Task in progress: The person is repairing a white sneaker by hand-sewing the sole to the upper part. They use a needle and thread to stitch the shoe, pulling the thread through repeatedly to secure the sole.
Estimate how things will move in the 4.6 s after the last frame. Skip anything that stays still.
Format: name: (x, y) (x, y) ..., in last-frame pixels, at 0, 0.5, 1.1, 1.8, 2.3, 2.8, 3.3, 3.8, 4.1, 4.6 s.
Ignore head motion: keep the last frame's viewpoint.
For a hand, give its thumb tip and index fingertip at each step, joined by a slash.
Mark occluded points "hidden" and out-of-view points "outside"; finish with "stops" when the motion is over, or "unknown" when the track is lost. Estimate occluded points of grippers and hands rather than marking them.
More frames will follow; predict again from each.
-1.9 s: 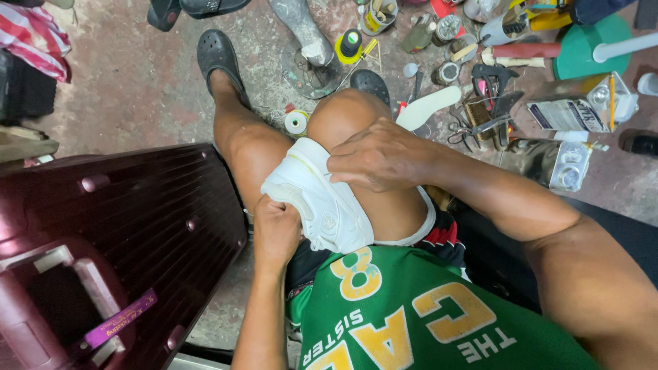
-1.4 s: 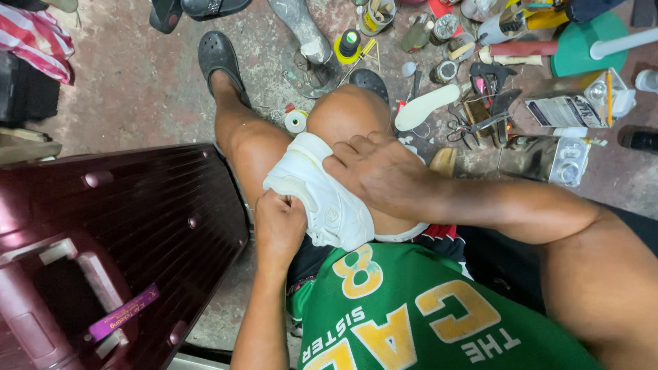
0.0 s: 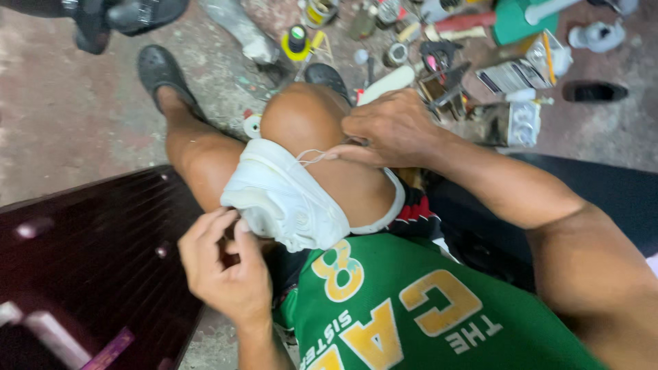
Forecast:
white sneaker: (285, 197) (327, 202) (308, 192) (312, 202) (314, 209) (294, 193) (298, 194) (269, 196) stops
wooden-handled stitching awl: (347, 142) (342, 161) (361, 162) (337, 155) (283, 180) (428, 73) (305, 172) (294, 173) (297, 168) (303, 168)
white sewing thread: (308, 156) (322, 159) (324, 178) (350, 104) (347, 110) (313, 122) (311, 119) (313, 124) (223, 223) (229, 218)
left hand: (244, 223)/(236, 212) (312, 168)/(308, 165) (277, 189)/(269, 162) (288, 173)/(254, 137) (304, 190)/(250, 130) (297, 189)/(232, 129) (264, 204)/(240, 175) (251, 213)/(246, 224) (204, 241)/(205, 265) (188, 236)/(185, 232)
right hand: (336, 162)/(367, 139) (329, 185)/(342, 159) (341, 182)/(343, 175) (317, 178)/(317, 171) (291, 190)/(294, 176) (442, 34)/(436, 30) (305, 165)/(284, 150) (274, 214)/(262, 154) (270, 214)/(263, 157) (280, 207)/(269, 147)

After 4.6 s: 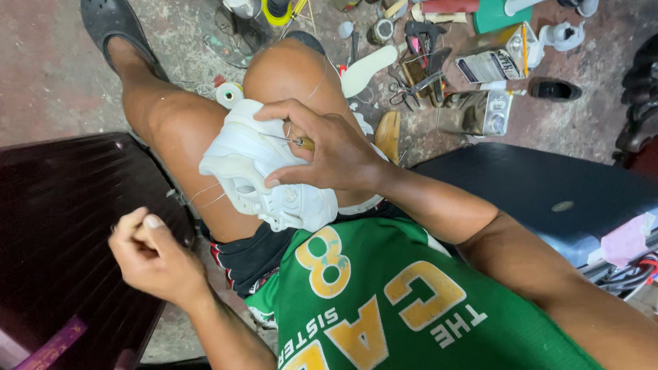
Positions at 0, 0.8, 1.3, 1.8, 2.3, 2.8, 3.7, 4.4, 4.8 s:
white sneaker: (261, 171) (263, 169) (278, 165) (259, 188) (278, 167) (288, 159) (287, 166) (285, 183) (283, 185)
wooden-handled stitching awl: (298, 142) (303, 145) (314, 113) (272, 156) (366, 93) (312, 135) (304, 138) (285, 150) (294, 148)
white sewing thread: (206, 195) (324, 92) (329, 65) (301, 95) (314, 108) (335, 89) (348, 72) (348, 72) (313, 114)
left hand: (156, 216)/(151, 211) (229, 192)/(228, 222) (238, 182)/(237, 174) (245, 200)/(243, 215) (121, 218)/(121, 217) (217, 112)/(233, 93) (236, 111)/(241, 107) (242, 113)/(247, 123) (252, 120)/(260, 127)
right hand: (271, 185)/(261, 115) (294, 170)/(303, 145) (290, 125)/(300, 134) (244, 159)/(263, 157) (381, 63)/(346, 83) (317, 139)/(301, 128) (323, 148)/(298, 135) (322, 161)/(308, 147) (312, 165)/(306, 152)

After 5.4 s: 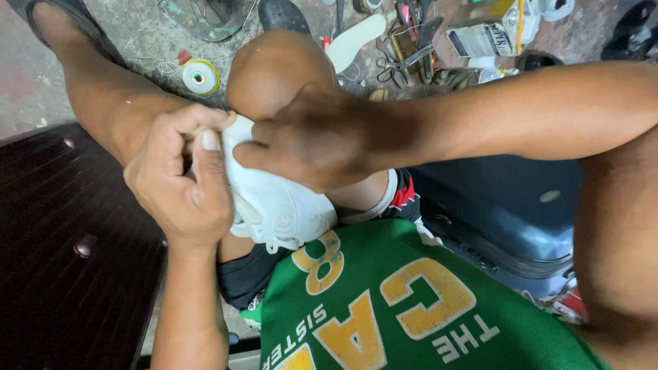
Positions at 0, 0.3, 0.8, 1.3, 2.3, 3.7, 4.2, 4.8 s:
white sneaker: (269, 197) (256, 188) (253, 177) (251, 171) (255, 181) (249, 180) (267, 177) (299, 186)
wooden-handled stitching awl: (282, 149) (290, 147) (313, 126) (289, 128) (267, 151) (293, 121) (336, 111) (339, 105)
white sewing thread: (226, 194) (197, 234) (184, 215) (196, 234) (154, 215) (273, 136) (299, 116) (303, 111)
left hand: (209, 130)/(215, 126) (214, 227)/(159, 190) (205, 221)/(175, 209) (138, 247)/(165, 242) (226, 190)/(235, 202) (223, 191)/(235, 200) (238, 214)/(221, 207) (287, 140)/(276, 118)
right hand: (274, 164)/(266, 154) (290, 165)/(281, 151) (290, 145)/(289, 133) (287, 143)/(286, 130) (286, 163)/(287, 142) (289, 153)/(327, 109) (316, 135)/(339, 108) (316, 131)/(343, 101)

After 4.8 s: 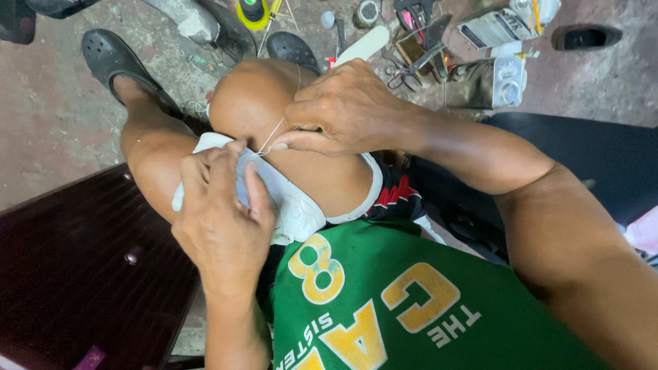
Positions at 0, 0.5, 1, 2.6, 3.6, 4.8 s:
white sneaker: (276, 199) (279, 202) (275, 206) (254, 201) (237, 200) (243, 196)
wooden-handled stitching awl: (303, 128) (300, 130) hidden hidden (276, 162) (283, 156)
white sewing thread: (269, 138) (266, 143) (268, 135) (272, 121) (230, 235) (215, 221)
left hand: (255, 163)/(244, 147) (246, 158)/(241, 153) (237, 162)/(233, 162) (252, 181)/(163, 124) (230, 241)/(221, 244) (161, 263)/(161, 257)
right hand: (284, 153)/(308, 125) (283, 148)/(309, 123) (278, 200)/(304, 167) (355, 54)/(353, 54) (246, 202)/(227, 149) (256, 196)/(236, 139)

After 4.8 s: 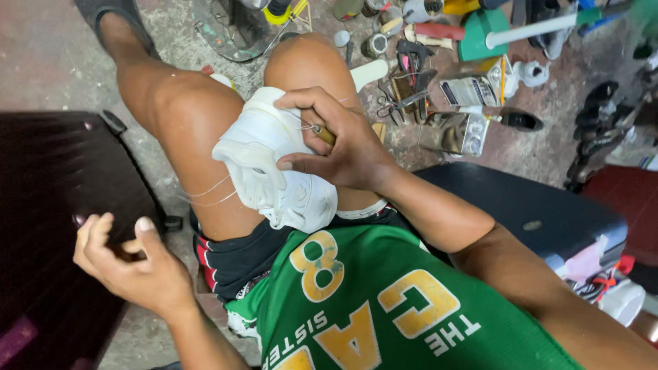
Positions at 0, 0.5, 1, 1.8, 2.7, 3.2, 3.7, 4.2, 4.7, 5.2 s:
white sneaker: (269, 164) (267, 163) (269, 160) (264, 181) (289, 154) (299, 146) (291, 151) (277, 158) (279, 173) (273, 174)
wooden-handled stitching awl: (321, 133) (304, 127) (286, 121) (277, 128) (362, 114) (307, 131) (292, 130) (295, 133) (298, 136) (301, 139)
white sewing thread: (209, 193) (236, 184) (301, 134) (325, 94) (320, 74) (330, 76) (330, 76) (330, 76) (330, 76) (224, 210)
left hand: (138, 228)/(138, 222) (246, 177)/(238, 182) (219, 187)/(219, 214) (240, 199)/(231, 218) (235, 168)/(223, 97) (281, 132)/(260, 87) (277, 139)/(263, 92) (265, 162)/(263, 96) (269, 142)/(269, 92) (237, 212)/(210, 185)
right hand: (281, 168)/(279, 105) (309, 179)/(296, 86) (290, 169)/(294, 125) (251, 126)/(266, 130) (341, 113)/(324, 101) (326, 139)/(306, 126) (326, 144)/(312, 135) (315, 143)/(319, 132) (291, 151)/(286, 137) (315, 148)/(311, 135)

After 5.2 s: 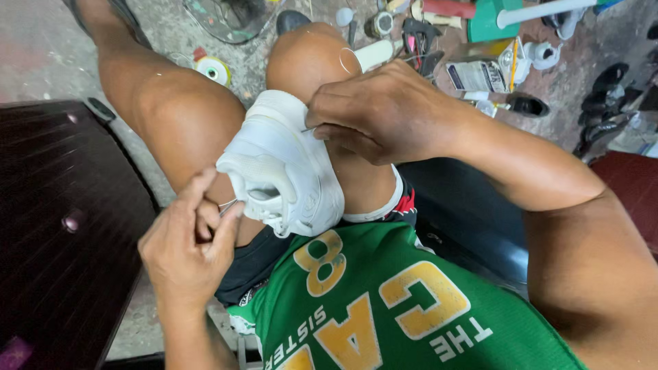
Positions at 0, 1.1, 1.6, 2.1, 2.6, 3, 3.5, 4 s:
white sneaker: (280, 166) (293, 165) (287, 159) (280, 156) (285, 154) (300, 149) (338, 165) (342, 168)
wooden-handled stitching awl: (311, 128) hidden hidden hidden (341, 81) (373, 85) (366, 93) (356, 88)
white sewing thread: (226, 203) hidden (336, 44) (316, 74) (295, 106) (320, 96) (338, 91) (343, 93)
left hand: (240, 206)/(210, 177) (255, 163)/(267, 180) (252, 172)/(261, 190) (250, 165)/(256, 180) (255, 165)/(265, 159) (240, 179)/(225, 171) (337, 111)/(335, 108) (332, 110)/(328, 109)
right hand: (326, 138)/(322, 124) (328, 129)/(324, 118) (332, 129)/(316, 120) (308, 139)/(309, 102) (322, 107)/(367, 75) (347, 115)/(388, 84) (347, 113)/(381, 88) (372, 110)/(385, 98)

